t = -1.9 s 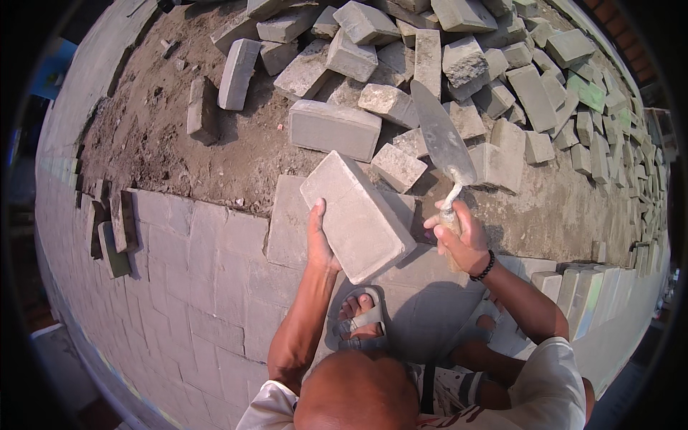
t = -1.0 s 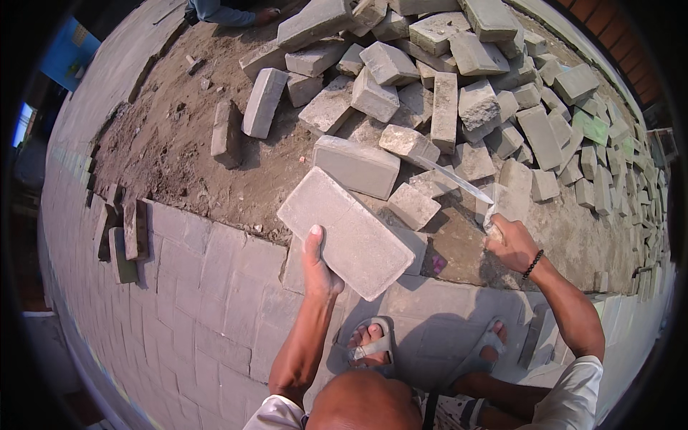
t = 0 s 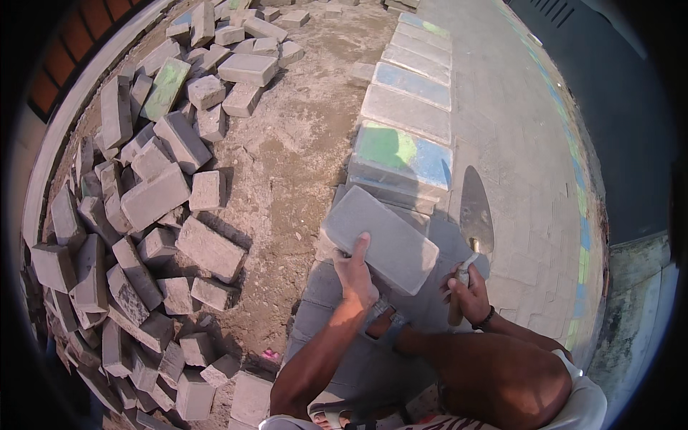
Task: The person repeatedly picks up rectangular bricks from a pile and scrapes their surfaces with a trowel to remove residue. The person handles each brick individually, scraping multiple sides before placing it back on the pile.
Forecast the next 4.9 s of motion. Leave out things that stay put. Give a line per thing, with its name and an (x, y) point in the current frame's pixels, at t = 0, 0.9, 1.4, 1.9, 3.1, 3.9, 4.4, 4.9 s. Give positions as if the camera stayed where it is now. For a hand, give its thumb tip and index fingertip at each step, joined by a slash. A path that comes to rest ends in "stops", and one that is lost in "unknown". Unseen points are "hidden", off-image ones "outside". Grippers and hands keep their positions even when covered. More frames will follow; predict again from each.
steel trowel with wooden handle: (474, 234) (468, 220) (464, 183) (308, 251) (243, 358) outside (249, 427) (237, 403)
light grey paving brick: (381, 240) (390, 221) (351, 238) stops
grey paving brick: (195, 396) (195, 396) (195, 396) (195, 396) outside (247, 424) outside outside
left hand: (364, 234)/(352, 236) (403, 234)/(383, 235) (350, 294)/(324, 272) (214, 420)/(193, 416) outside outside outside outside
right hand: (452, 280)/(452, 274) (446, 251)/(444, 245) (436, 233)/(432, 218) (342, 307)/(334, 294) (294, 376)/(280, 361) outside/(284, 420) outside/(279, 426) (279, 410)/(271, 397)

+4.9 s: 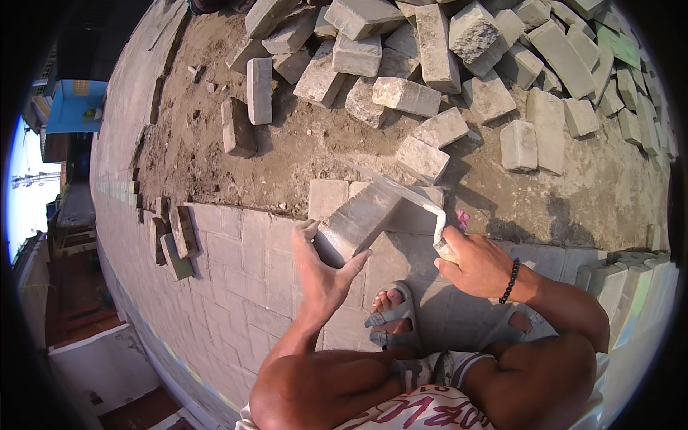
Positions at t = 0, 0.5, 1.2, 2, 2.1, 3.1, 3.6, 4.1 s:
steel trowel with wooden handle: (421, 202) (435, 189) (402, 205) (424, 174) (426, 179) (373, 208) (391, 181) (372, 185)
grey paving brick: (358, 221) (363, 218) (329, 218) (325, 226) (327, 226) (319, 223) (323, 223) (317, 229)
left hand: (365, 251)/(321, 226) (363, 253)/(317, 228) (304, 227)/(286, 217) (288, 243)/(285, 235) (291, 245)/(290, 237) (285, 259)/(307, 250) stops
right hand: (446, 267)/(453, 248) (445, 243)/(454, 225) (441, 258)/(445, 242) (445, 219)/(450, 203) (442, 225)/(447, 209) (407, 257)/(413, 242) (412, 232)/(418, 219) (407, 229)/(413, 216)

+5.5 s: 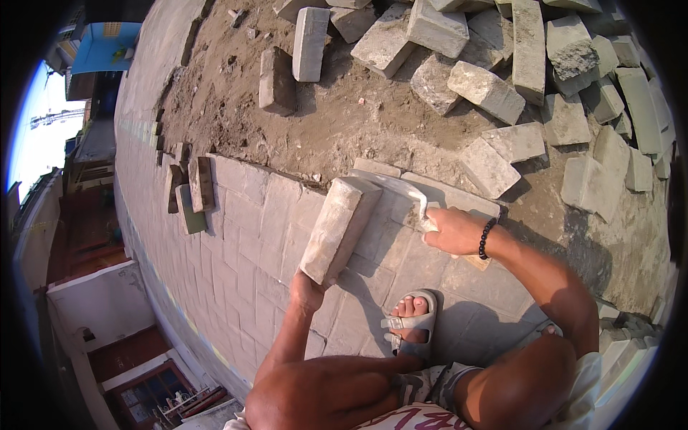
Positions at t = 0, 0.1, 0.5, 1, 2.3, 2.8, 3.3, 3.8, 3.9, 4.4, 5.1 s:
steel trowel with wooden handle: (406, 191) (410, 191) (453, 199) (433, 263) (443, 285) (449, 272) (448, 271) (453, 229) (458, 226) (522, 199) (501, 165)
grey paving brick: (340, 230) (341, 228) (348, 216) (397, 196) (415, 213) (415, 208) (410, 209) (388, 201) (388, 202) (412, 199) (391, 219)
left hand: (313, 263)/(316, 252) (314, 270)/(303, 254) (341, 253)/(315, 210) (355, 209)/(385, 203) (381, 215)/(425, 217) (376, 209)/(419, 210) (379, 211)/(417, 211) (349, 227)/(369, 214) (372, 244)/(343, 212) (408, 235)/(389, 187) (339, 220)/(308, 195)
right hand: (429, 236)/(437, 227) (431, 236)/(439, 226) (463, 258)/(470, 243) (475, 294)/(483, 275) (496, 320)/(503, 303) (502, 312)/(513, 287) (506, 307)/(519, 291) (497, 288)/(509, 270) (492, 290)/(503, 267) (520, 268)/(526, 247) (512, 236)/(523, 221)

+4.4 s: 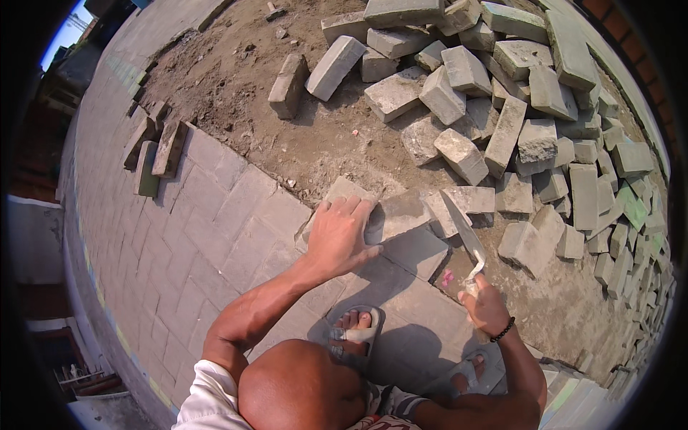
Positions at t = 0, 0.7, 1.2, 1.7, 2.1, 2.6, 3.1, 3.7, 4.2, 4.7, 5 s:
steel trowel with wooden handle: (469, 242) (459, 211) (475, 309) (506, 424) outside outside (548, 410) (483, 300) (420, 297) (371, 302) (425, 228)
grey paving brick: (387, 217) (359, 233) (360, 234) (538, 337) (530, 390) (523, 389) (523, 389) hidden hidden hidden hidden
left hand: (373, 249)/(369, 203) (313, 221)/(291, 191) (353, 244)/(347, 209) (540, 353)/(539, 315) (529, 400)/(524, 381) (501, 422)/(502, 388) (437, 315)/(449, 297) (290, 237)/(275, 205) (329, 251)/(341, 223) (314, 210)/(309, 177) (288, 223)/(275, 194)
right hand: (460, 295)/(466, 281) (458, 267)/(468, 257) (463, 356)/(472, 345) (473, 422)/(476, 420) outside outside (508, 412)/(514, 407) (478, 348)/(487, 335) (436, 344)/(440, 331) (398, 322)/(405, 325) (437, 277)/(439, 275)

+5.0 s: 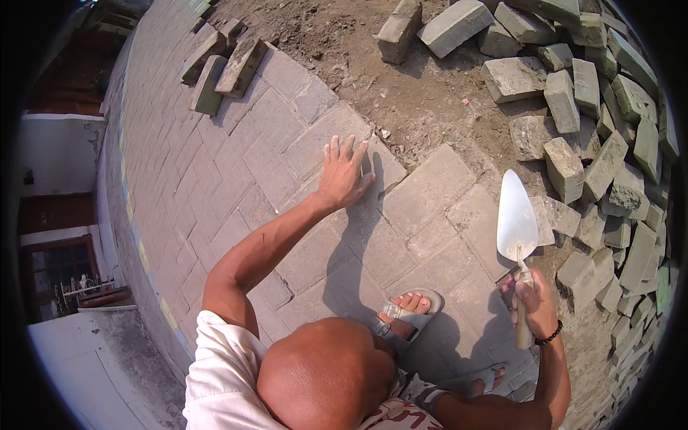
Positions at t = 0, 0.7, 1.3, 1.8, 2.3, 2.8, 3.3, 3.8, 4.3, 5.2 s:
steel trowel with wooden handle: (517, 231) (546, 348) (557, 350) (565, 251) (481, 268) (477, 247) (499, 221) (465, 248) (455, 258) (438, 265)
dirt-caked paving brick: (400, 30) (400, 30) (405, 30) (488, 187) (488, 220) (476, 222) (473, 224) (466, 217) (468, 219) (442, 210)
left hand: (371, 177)/(364, 142) (400, 60)/(358, 46) (409, 28)/(385, 9) (482, 193)/(457, 151) (472, 254)/(449, 216) (459, 257)/(435, 218) (450, 253)/(427, 212) (449, 255)/(425, 213) (448, 264)/(428, 220) (408, 239)/(391, 211)
right hand: (515, 286)/(512, 282) (526, 396)/(540, 380) (539, 397)/(551, 384) (546, 323)/(553, 300) (502, 335)/(510, 319) (503, 313)/(510, 295) (502, 292)/(508, 275) (499, 318)/(509, 301) (494, 325)/(504, 310) (478, 316)/(485, 302)

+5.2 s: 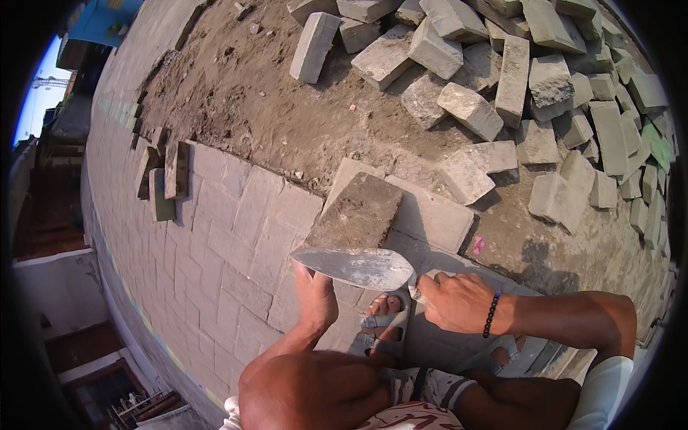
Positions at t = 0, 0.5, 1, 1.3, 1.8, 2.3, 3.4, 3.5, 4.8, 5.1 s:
steel trowel with wooden handle: (371, 269) (356, 248) (405, 188) (381, 180) (450, 176) (444, 171) (436, 205) (413, 218) (430, 223) (428, 221)
dirt-caked paving brick: (354, 220) (353, 222) (355, 224) (352, 221) (370, 205) (368, 199) (362, 206) (356, 208) (358, 213) (355, 215)
left hand: (330, 259)/(315, 241) (337, 250)/(318, 236) (344, 246)/(323, 233) (345, 239)/(317, 224) (376, 247)/(372, 197) (369, 226)/(328, 187) (362, 237)/(312, 216) (360, 238)/(310, 217) (359, 245)/(315, 226) (358, 246)/(310, 224)
right hand: (435, 298)/(437, 282) (427, 274)/(430, 251) (440, 234)/(442, 217) (435, 248)/(438, 226) (477, 238)/(479, 220) (467, 259)/(474, 236) (469, 278)/(476, 257) (463, 290)/(470, 268) (481, 283)/(486, 265) (483, 274)/(486, 256)

